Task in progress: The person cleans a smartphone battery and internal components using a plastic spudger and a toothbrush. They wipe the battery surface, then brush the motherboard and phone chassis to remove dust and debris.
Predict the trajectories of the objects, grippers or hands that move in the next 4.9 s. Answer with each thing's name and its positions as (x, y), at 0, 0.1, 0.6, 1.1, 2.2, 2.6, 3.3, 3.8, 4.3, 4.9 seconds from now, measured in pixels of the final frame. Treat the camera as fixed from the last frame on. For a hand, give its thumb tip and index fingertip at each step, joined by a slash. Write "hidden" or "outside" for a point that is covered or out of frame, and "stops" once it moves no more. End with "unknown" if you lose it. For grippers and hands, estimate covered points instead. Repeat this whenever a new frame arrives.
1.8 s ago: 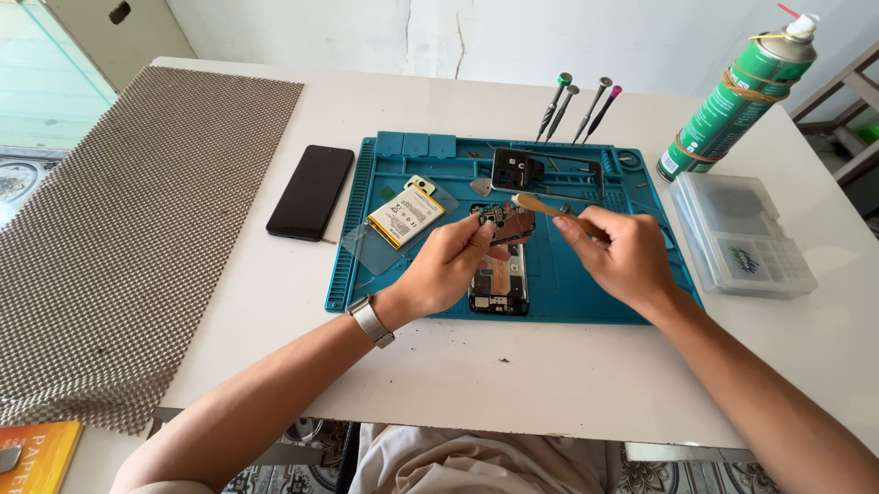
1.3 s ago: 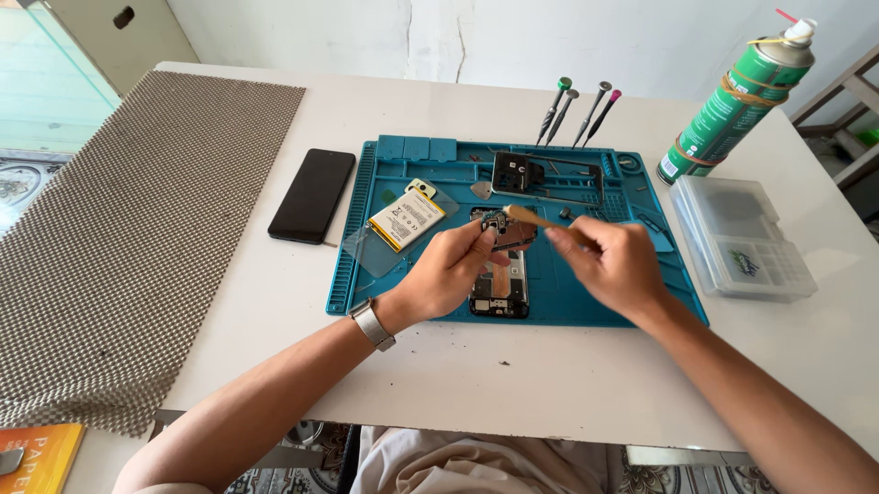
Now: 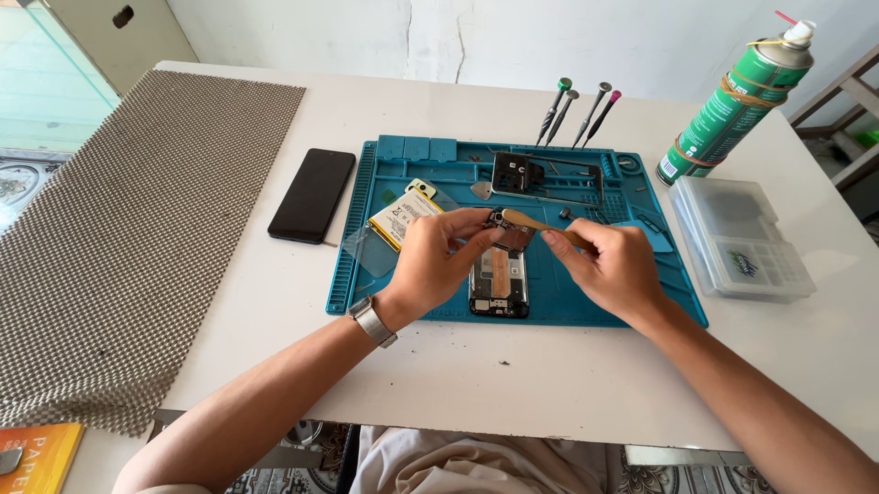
bamboo toothbrush: (552, 231) (553, 230) (554, 229) (566, 238) (549, 262) (480, 330) (798, 336) (813, 430) (735, 287) (688, 202)
phone motherboard with copper shield: (508, 229) (509, 229) (515, 232) (523, 238) (447, 205) (433, 226) (460, 235) (459, 220) stops
phone chassis with copper strip: (499, 265) (499, 265) (499, 265) (499, 265) (499, 265) (498, 262) (528, 253) (528, 253) (525, 254) (521, 227)
left hand: (497, 235)/(491, 215) (497, 231)/(494, 212) (498, 237)/(505, 225) (502, 240)/(502, 224) (437, 203)/(422, 176) (422, 208)/(432, 200) (462, 229)/(451, 212) (497, 251)/(463, 192) (529, 321)/(486, 190) (512, 311)/(494, 193)
right hand: (546, 240)/(565, 257) (547, 237)/(568, 256) (549, 236)/(570, 254) (547, 249)/(549, 250) (518, 285)/(539, 260) (477, 346)/(468, 302) (790, 287)/(768, 329) (824, 459)/(806, 431) (760, 436)/(787, 393) (582, 226)/(643, 221)

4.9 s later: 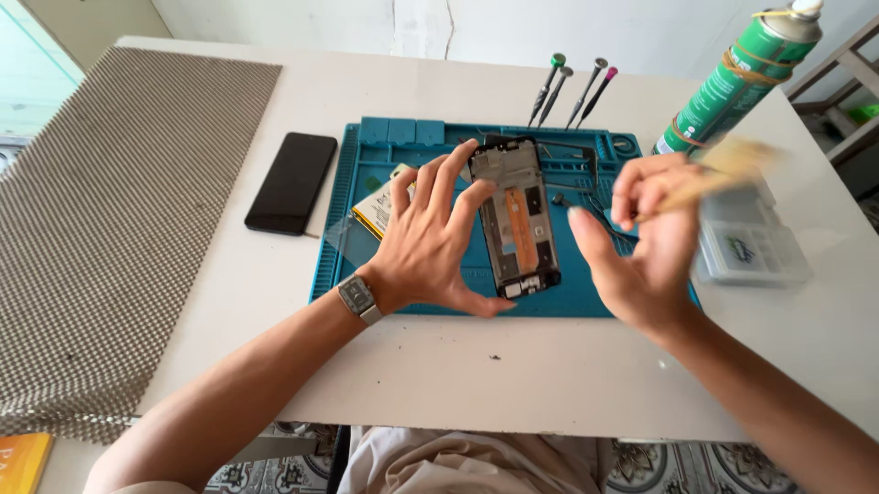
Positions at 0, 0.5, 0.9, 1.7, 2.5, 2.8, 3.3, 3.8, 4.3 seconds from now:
bamboo toothbrush: (694, 192) (649, 178) (567, 214) (525, 240) (536, 245) (552, 237) (585, 216) (590, 217) (590, 223)
phone chassis with copper strip: (515, 218) (519, 227) (490, 249) (489, 264) (497, 266) (491, 259) (479, 255) (481, 255) (484, 261)
left hand: (506, 306)/(485, 183) (501, 229)/(497, 174) (484, 245)/(515, 208) (452, 197)/(530, 211) (460, 198)/(540, 215) (447, 195)/(531, 210) (416, 188)/(528, 209) (415, 187)/(530, 210) (412, 188)/(528, 218)
right hand: (580, 218)/(645, 212) (548, 225)/(592, 224) (560, 223)/(573, 235) (532, 243)/(552, 248) (538, 252)/(562, 250) (556, 241)/(580, 239) (588, 218)/(605, 228) stops

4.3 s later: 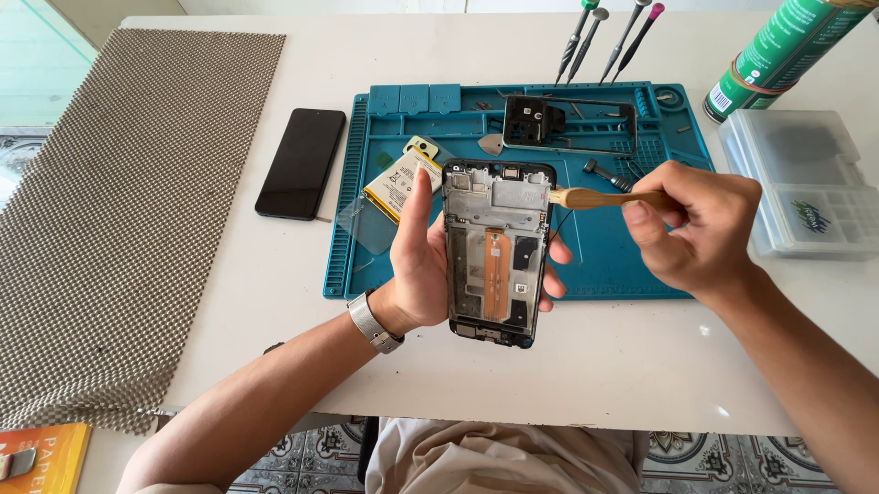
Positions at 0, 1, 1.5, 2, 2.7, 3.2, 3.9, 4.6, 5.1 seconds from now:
bamboo toothbrush: (625, 200) (637, 124) (623, 160) (629, 169) (624, 170) (612, 170) (543, 212) (571, 205) (565, 212)
phone chassis with copper strip: (497, 252) (485, 210) (521, 204) (522, 215) (530, 221) (542, 236) (534, 236) (552, 236) (551, 239)
left hand: (410, 172)/(548, 199) (425, 162)/(501, 150) (510, 239)/(505, 160) (486, 255)/(495, 176) (501, 263)/(501, 185) (514, 280)/(505, 194) (478, 271)/(463, 205) (491, 285)/(475, 214) (497, 283)/(483, 190)
right hand: (622, 202)/(643, 213) (637, 135)/(660, 161) (626, 169)/(634, 161) (630, 214)/(652, 169) (626, 209)/(650, 170) (626, 176)/(635, 168) (563, 222)/(547, 208) (590, 216)/(565, 201) (581, 219)/(561, 205)

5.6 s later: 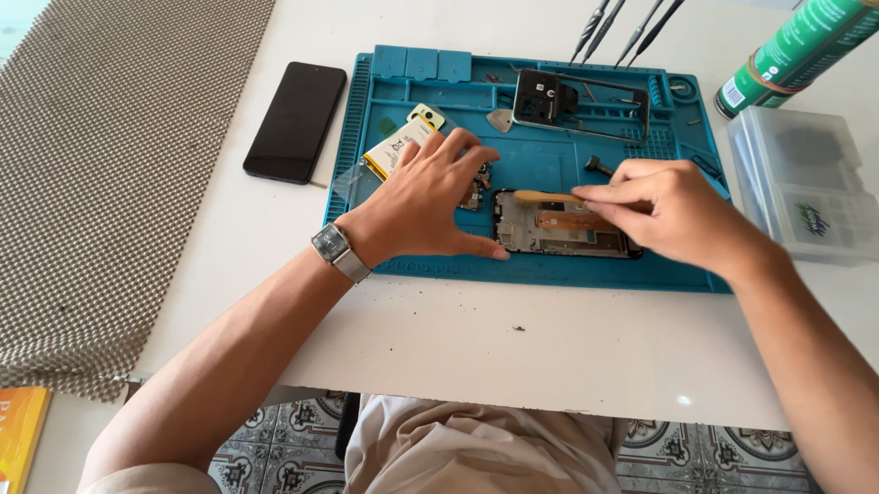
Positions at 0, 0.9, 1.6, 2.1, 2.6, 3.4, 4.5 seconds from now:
bamboo toothbrush: (577, 198) (557, 186) (533, 191) (530, 200) (578, 168) (570, 176) (580, 185)
phone motherboard with copper shield: (475, 188) (475, 188) (465, 196) (464, 197) (458, 181) (467, 142) (523, 176)
tiny black phone component: hidden hidden hidden hidden (485, 200) (532, 189) (554, 189)
left hand: (504, 265)/(493, 159) (479, 233)/(478, 153) (479, 230)/(473, 165) (479, 232)/(471, 165) (462, 217)/(461, 142) (496, 173)/(476, 120) (541, 185)/(542, 195)
right hand: (592, 212)/(574, 195) (574, 196)/(560, 180) (546, 205)/(529, 188) (548, 211)/(529, 194) (570, 176)/(570, 157) (540, 190)/(537, 178) (564, 202)/(556, 185)

